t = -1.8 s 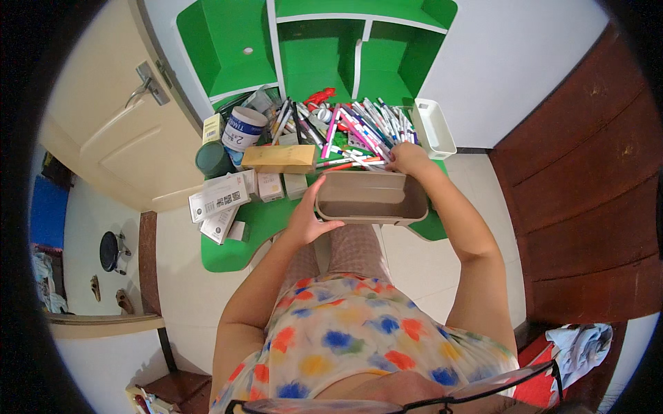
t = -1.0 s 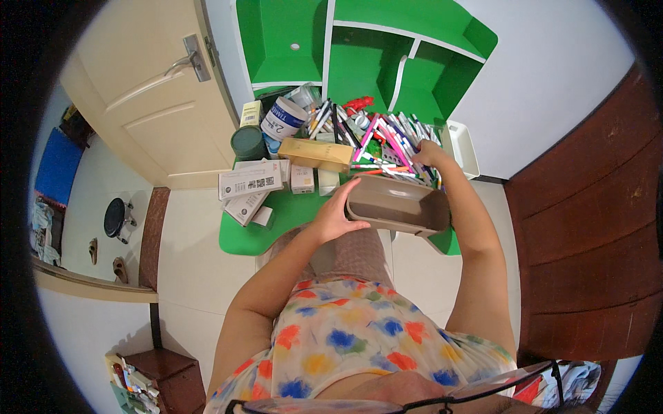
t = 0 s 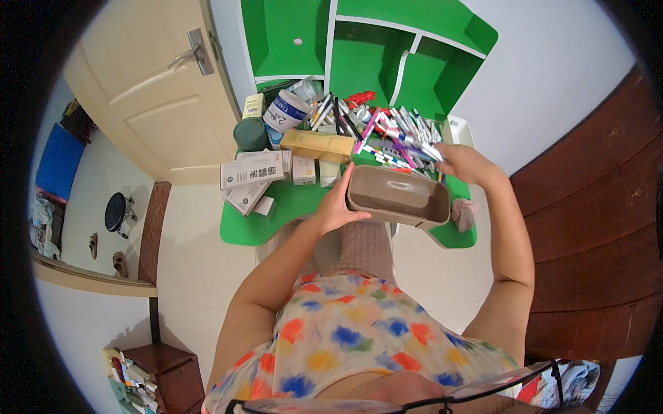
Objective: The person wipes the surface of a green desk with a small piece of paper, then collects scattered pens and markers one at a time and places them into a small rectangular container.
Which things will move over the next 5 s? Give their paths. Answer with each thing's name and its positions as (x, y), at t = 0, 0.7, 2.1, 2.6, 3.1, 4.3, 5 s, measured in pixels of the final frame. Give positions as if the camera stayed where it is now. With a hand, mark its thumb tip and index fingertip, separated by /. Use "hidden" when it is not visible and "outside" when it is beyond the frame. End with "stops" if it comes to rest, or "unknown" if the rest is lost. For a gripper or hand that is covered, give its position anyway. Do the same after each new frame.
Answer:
bunch of white and blue markers: (418, 146) (369, 197) (376, 198) (375, 203) (377, 202) (380, 201) hidden
bunch of white and magenta markers: hidden hidden hidden hidden hidden (402, 129) (376, 194)
right hand: (438, 162)/(438, 152) (390, 210)/(392, 199) (397, 211)/(390, 194) (402, 181)/(398, 179) (400, 152)/(412, 146) (404, 139)/(409, 134) (397, 208)/(395, 196)

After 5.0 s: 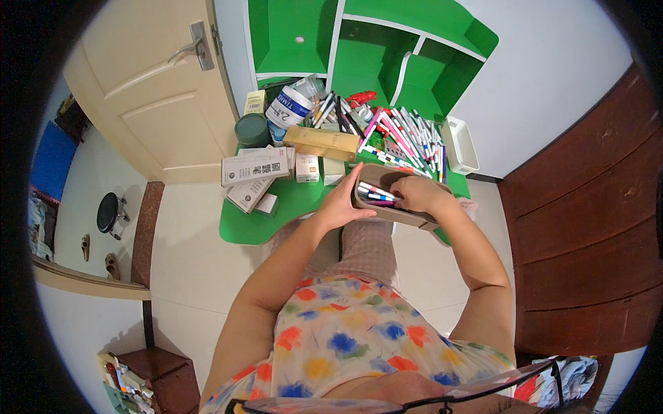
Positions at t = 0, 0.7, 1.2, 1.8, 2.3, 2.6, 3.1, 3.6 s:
right hand: (400, 207)/(398, 196) (391, 196)/(391, 187) (383, 192)/(384, 186) (404, 140)/(413, 134) (398, 143)/(409, 137) (396, 146)/(406, 143) (398, 141)/(409, 139) (418, 158)/(421, 150)

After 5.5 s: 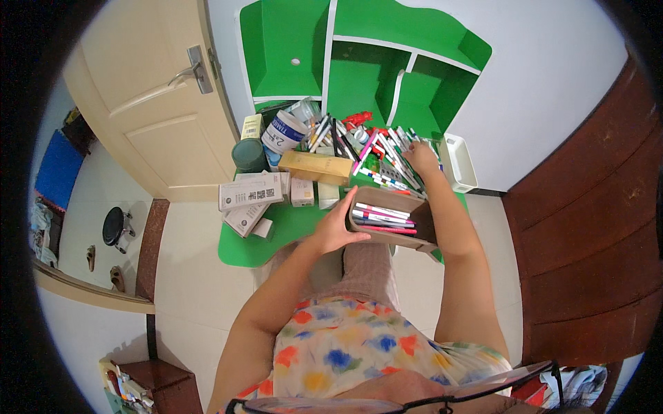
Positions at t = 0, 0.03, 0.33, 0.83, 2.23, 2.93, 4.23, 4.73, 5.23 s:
bunch of white and green markers: hidden hidden hidden (396, 146) (402, 112) (375, 210) (384, 213) (381, 211) (374, 211)
right hand: (404, 156)/(411, 152) (405, 155)/(412, 151) (396, 163)/(409, 156) (391, 165)/(400, 156) (403, 133)/(409, 129) (398, 226)/(396, 214) (412, 225)/(419, 218) (366, 150)/(379, 152) (360, 151)/(374, 148)

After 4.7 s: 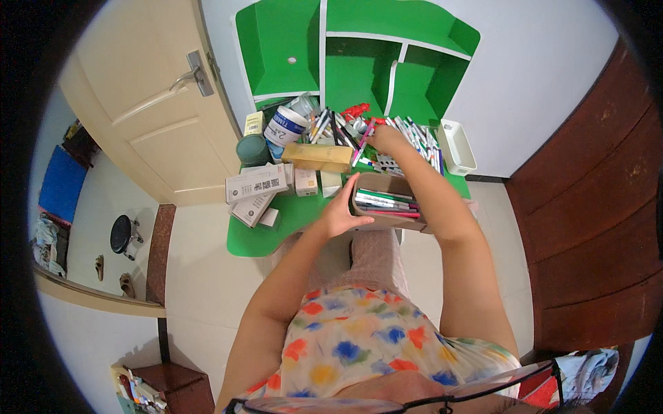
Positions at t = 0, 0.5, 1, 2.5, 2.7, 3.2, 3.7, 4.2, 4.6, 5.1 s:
bunch of magenta and white markers: (364, 143) (363, 149) (369, 148) (400, 164) (405, 157) (390, 204) (377, 204) (382, 205) (390, 204) (390, 205)
right hand: (366, 140)/(378, 142) (360, 142)/(373, 139) (364, 134)/(375, 135) (399, 176)/(401, 165) (402, 166)/(402, 155) (396, 213)/(391, 200) (392, 212)/(389, 207) (389, 205)/(389, 202) (430, 144)/(441, 152) (423, 155)/(436, 164)

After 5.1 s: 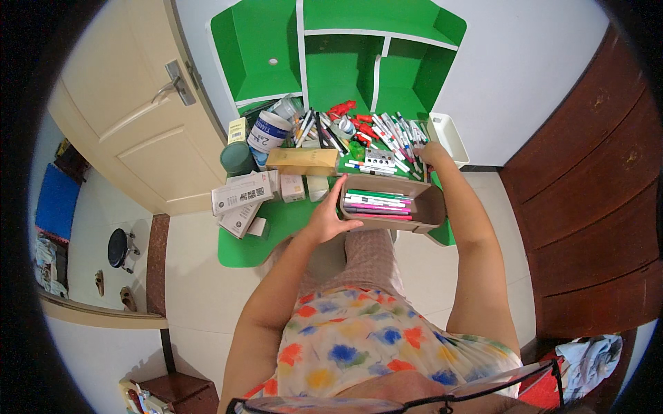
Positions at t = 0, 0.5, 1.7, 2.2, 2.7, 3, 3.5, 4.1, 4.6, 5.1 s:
bunch of purple and white markers: (424, 168) (421, 167) (369, 202) (371, 207) (358, 203) (374, 206) stops
right hand: (412, 150)/(426, 158) (407, 162)/(419, 161) (393, 201)/(389, 194) (379, 200)/(373, 190) (375, 212)/(376, 206) (383, 172)/(389, 173) (410, 145)/(416, 159) (403, 133)/(412, 144) (402, 136)/(410, 138) (401, 132)/(411, 134)

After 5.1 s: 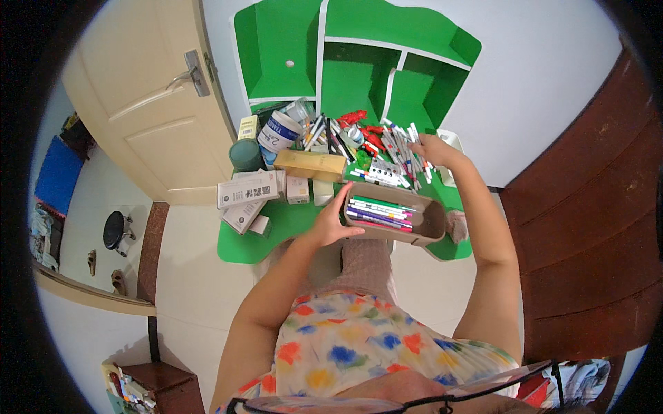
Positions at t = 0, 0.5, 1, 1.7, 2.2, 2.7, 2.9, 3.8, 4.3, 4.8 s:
bunch of white markers: (417, 144) (407, 207) (365, 206) (365, 205) (363, 206) (381, 210) (380, 210) (381, 209) (381, 209) hidden
bunch of white markers: hidden hidden hidden hidden hidden hidden hidden (413, 153) (415, 176) (377, 208)
right hand: (409, 146)/(418, 149) (398, 212)/(407, 207) (385, 215)/(388, 213) (379, 204)/(380, 202) (374, 206)/(378, 202) (413, 156)/(428, 169) (404, 156)/(423, 171) (408, 156)/(416, 157) (414, 185)/(422, 184) (396, 222)/(399, 215)

